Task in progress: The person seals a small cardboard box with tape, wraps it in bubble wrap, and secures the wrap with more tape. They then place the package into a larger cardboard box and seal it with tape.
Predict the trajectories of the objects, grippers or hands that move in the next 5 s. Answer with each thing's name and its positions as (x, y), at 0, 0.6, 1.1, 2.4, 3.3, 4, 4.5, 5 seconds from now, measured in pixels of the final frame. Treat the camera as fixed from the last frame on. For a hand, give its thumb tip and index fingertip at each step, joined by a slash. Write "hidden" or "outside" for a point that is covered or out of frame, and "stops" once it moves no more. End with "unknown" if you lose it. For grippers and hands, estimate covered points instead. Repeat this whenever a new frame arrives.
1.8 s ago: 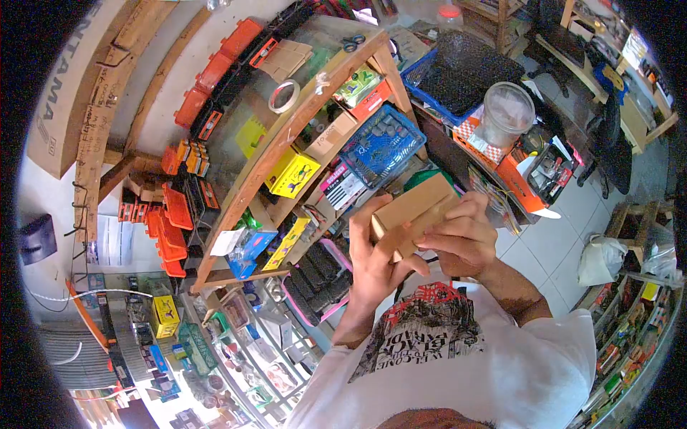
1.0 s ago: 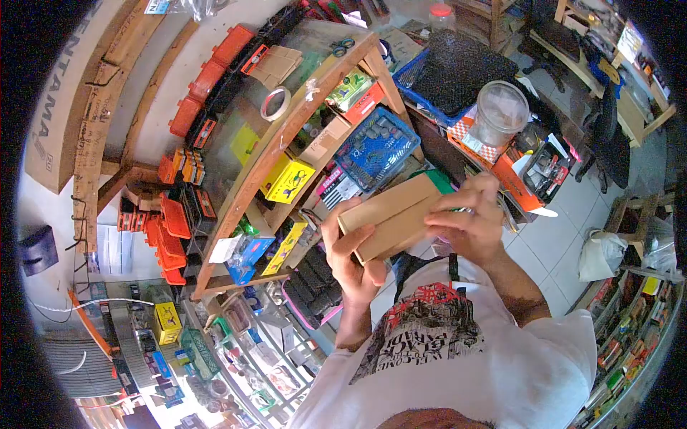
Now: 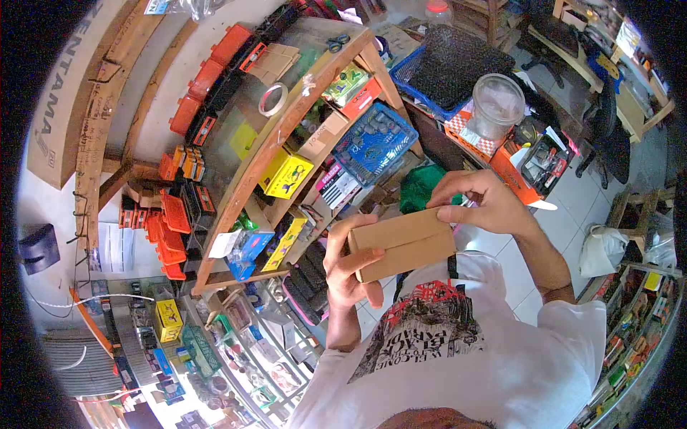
small brown cardboard box: (403, 245) (401, 260) (400, 265) (373, 236) (391, 236) (389, 247) (390, 242) (395, 243)
left hand: (391, 300)/(377, 246) (398, 315)/(382, 264) (396, 314)/(388, 269) (332, 260)/(335, 233) (378, 269)/(370, 237) (387, 287)/(370, 255) (389, 275)/(379, 245) (388, 280)/(394, 248)
right hand: (440, 218)/(435, 209) (421, 234)/(422, 226) (386, 253)/(382, 243) (421, 250)/(394, 190) (415, 260)/(408, 220) (413, 268)/(420, 221) (404, 259)/(412, 218) (395, 261)/(399, 223)

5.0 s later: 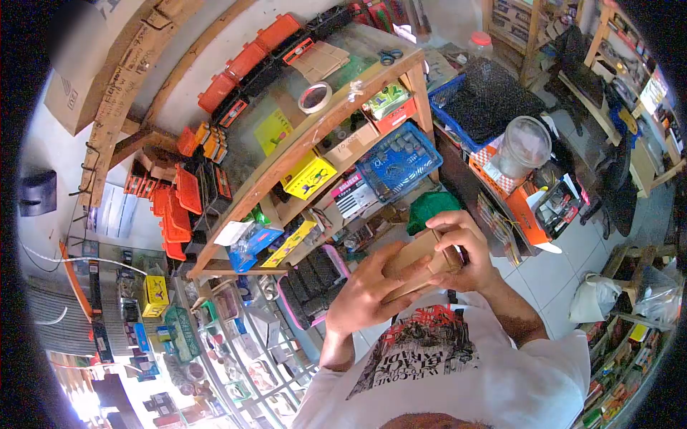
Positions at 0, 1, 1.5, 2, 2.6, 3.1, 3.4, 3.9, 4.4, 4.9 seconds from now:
small brown cardboard box: (421, 263) (301, 210) (237, 143) (244, 131) (242, 139) stops
roll of clear tape: (315, 98) (315, 98) (315, 98) (308, 95) (269, 125) (310, 187) (353, 246) (369, 272) (363, 267) (364, 271)
left hand: (410, 298)/(426, 268) (277, 217)/(269, 193) (229, 158)/(218, 131) (242, 141)/(232, 116) (262, 139)/(251, 127) (302, 191)/(294, 187) (341, 244)/(336, 236) (358, 262)/(353, 258) (356, 256)/(354, 249) (358, 265)/(354, 252)
right hand: (425, 281)/(438, 246) (360, 184)/(362, 174) (292, 143)/(296, 141) (309, 107)/(310, 100) (269, 141)/(268, 130) (308, 207)/(316, 198) (351, 268)/(367, 266) (361, 273)/(371, 277) (355, 262)/(361, 256) (360, 262)/(365, 261)

